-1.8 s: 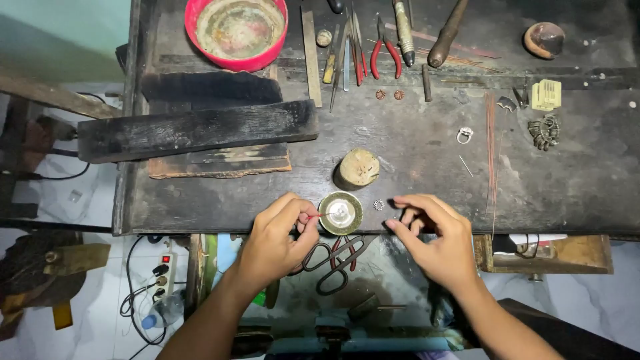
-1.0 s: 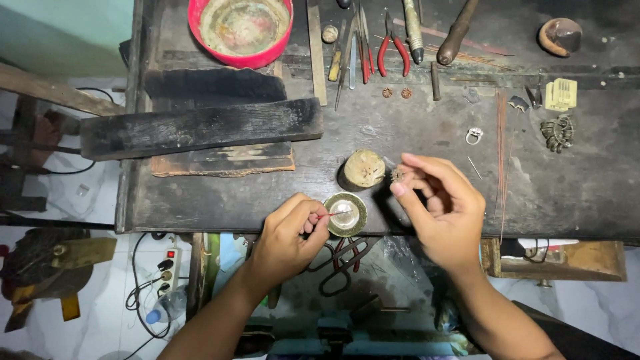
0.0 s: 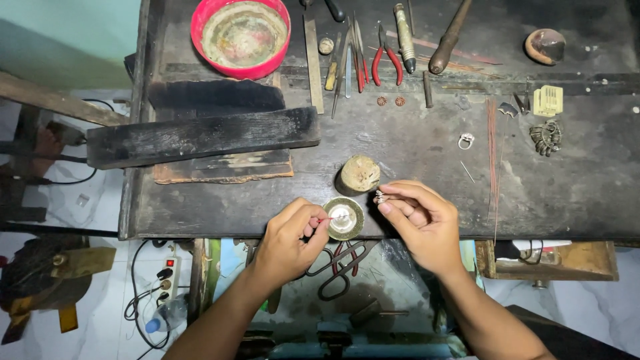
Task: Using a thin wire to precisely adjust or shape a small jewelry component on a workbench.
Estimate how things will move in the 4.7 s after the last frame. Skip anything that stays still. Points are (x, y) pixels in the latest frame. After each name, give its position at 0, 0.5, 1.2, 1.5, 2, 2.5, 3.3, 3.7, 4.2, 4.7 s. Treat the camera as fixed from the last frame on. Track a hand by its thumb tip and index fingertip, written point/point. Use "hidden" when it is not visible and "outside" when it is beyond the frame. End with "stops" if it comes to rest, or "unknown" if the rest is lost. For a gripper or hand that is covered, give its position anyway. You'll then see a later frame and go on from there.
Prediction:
thin wire pick with red grip: (331, 219) (351, 221) (355, 231) (357, 231) (358, 233) (356, 234) (355, 233) (355, 233) (354, 232) (333, 219)
small silver pronged jewelry setting: (379, 197) (384, 207) (383, 232) (386, 234) (387, 235) (388, 235) (385, 234) (386, 233) (385, 233) (389, 217)
left hand: (326, 222)/(326, 222) (334, 220)/(333, 226) (339, 232)/(335, 235) (343, 234)/(337, 239) (345, 237)/(337, 241) (346, 235)/(337, 238) (343, 235)/(335, 237) (343, 234)/(335, 239) (343, 234)/(337, 237) (332, 221)/(325, 223)
right hand: (383, 205)/(383, 187) (388, 218)/(388, 201) (387, 238)/(384, 223) (390, 237)/(386, 224) (392, 240)/(387, 224) (392, 241)/(385, 224) (388, 239)/(386, 224) (388, 236)/(385, 223) (387, 235)/(386, 226) (391, 221)/(394, 212)

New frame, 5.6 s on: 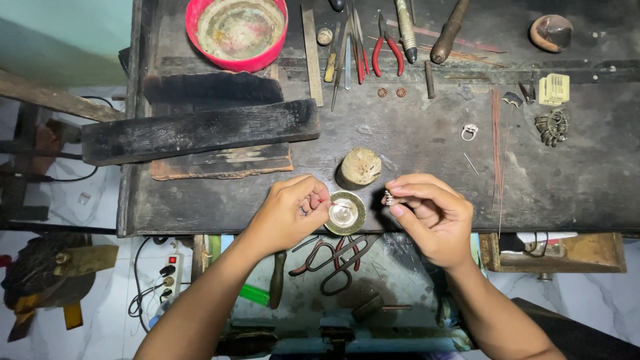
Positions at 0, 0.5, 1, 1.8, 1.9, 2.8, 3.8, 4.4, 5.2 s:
thin wire pick with red grip: (333, 204) (345, 189) (355, 191) stops
left hand: (328, 204)/(324, 203) (338, 186)/(337, 191) (346, 191)/(344, 193) (349, 193)/(345, 195) stops

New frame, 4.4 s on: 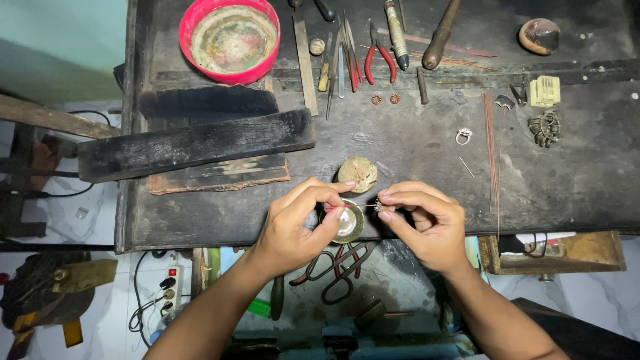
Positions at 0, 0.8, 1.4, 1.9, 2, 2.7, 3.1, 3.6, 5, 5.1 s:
thin wire pick with red grip: (351, 206) (350, 206) (347, 205) (331, 216) (332, 216) (328, 206) (344, 201) (349, 205) stops
left hand: (343, 206)/(341, 208) (344, 207)/(342, 209) (339, 205)/(335, 207) (323, 216)/(322, 216) (323, 217)/(322, 217) (324, 204)/(324, 207) (336, 201)/(335, 204) (341, 206)/(340, 208) stops

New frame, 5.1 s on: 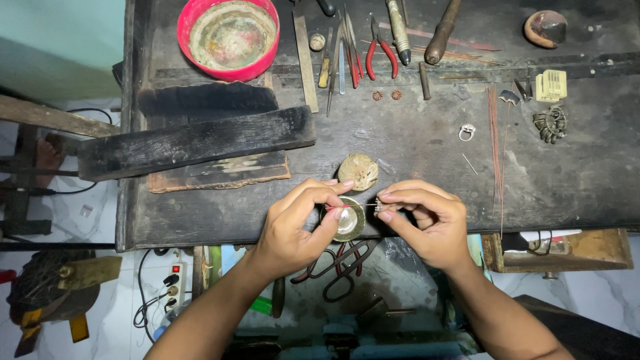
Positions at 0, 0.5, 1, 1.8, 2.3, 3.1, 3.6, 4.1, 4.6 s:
thin wire pick with red grip: (351, 205) (351, 207) (351, 206) (332, 213) (333, 211) (333, 211) (348, 200) stops
left hand: (343, 207)/(341, 207) (343, 207)/(341, 208) (342, 208)/(340, 209) (330, 214)/(327, 218) (323, 208)/(322, 209) (323, 213)/(322, 213) (340, 199)/(339, 203) stops

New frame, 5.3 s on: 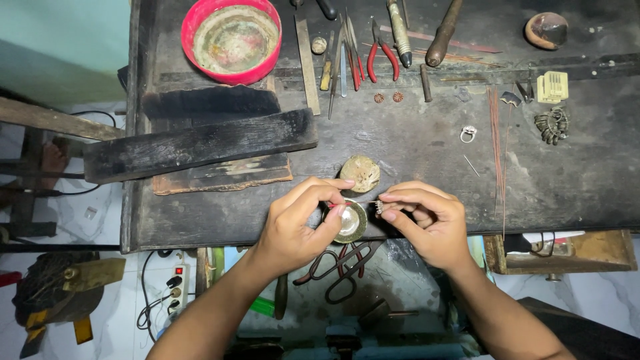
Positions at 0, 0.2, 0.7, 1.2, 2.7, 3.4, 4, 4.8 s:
thin wire pick with red grip: (352, 203) (352, 203) (352, 203) (352, 203) (349, 205) (330, 214) (332, 215) (335, 213)
small silver pronged jewelry setting: (381, 208) (381, 208) (381, 208) (380, 207) (382, 204) (390, 212) (391, 199) (393, 193)
left hand: (343, 202)/(341, 205) (344, 202)/(342, 205) (344, 203)/(342, 205) (342, 204)/(342, 206) (340, 201)/(339, 205) (323, 213)/(323, 212) (323, 212)/(322, 212) (328, 213)/(327, 213)
right hand: (385, 211)/(385, 198) (385, 211)/(385, 198) (385, 211)/(385, 198) (384, 211)/(385, 197) (382, 211)/(388, 197) (389, 219)/(398, 209) (394, 206)/(399, 197) (395, 199)/(399, 191)

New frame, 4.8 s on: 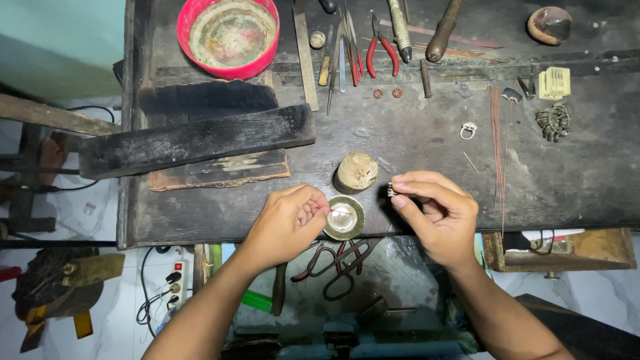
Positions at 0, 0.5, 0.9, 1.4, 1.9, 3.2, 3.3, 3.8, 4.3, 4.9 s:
thin wire pick with red grip: (333, 210) (332, 207) (334, 209) (332, 209) (332, 211) (347, 200) stops
small silver pronged jewelry setting: (391, 190) (388, 192) (387, 193) (385, 195) (385, 195) (376, 204) stops
left hand: (326, 210)/(324, 211) (325, 210)/(324, 210) (327, 210)/(324, 210) (327, 209)/(322, 210) (327, 209)/(322, 210) (338, 201)/(338, 203) stops
right hand: (393, 197)/(397, 188) (392, 198)/(393, 190) (391, 200)/(394, 185) (387, 200)/(391, 188) (388, 201)/(392, 187) (378, 208)/(382, 200) stops

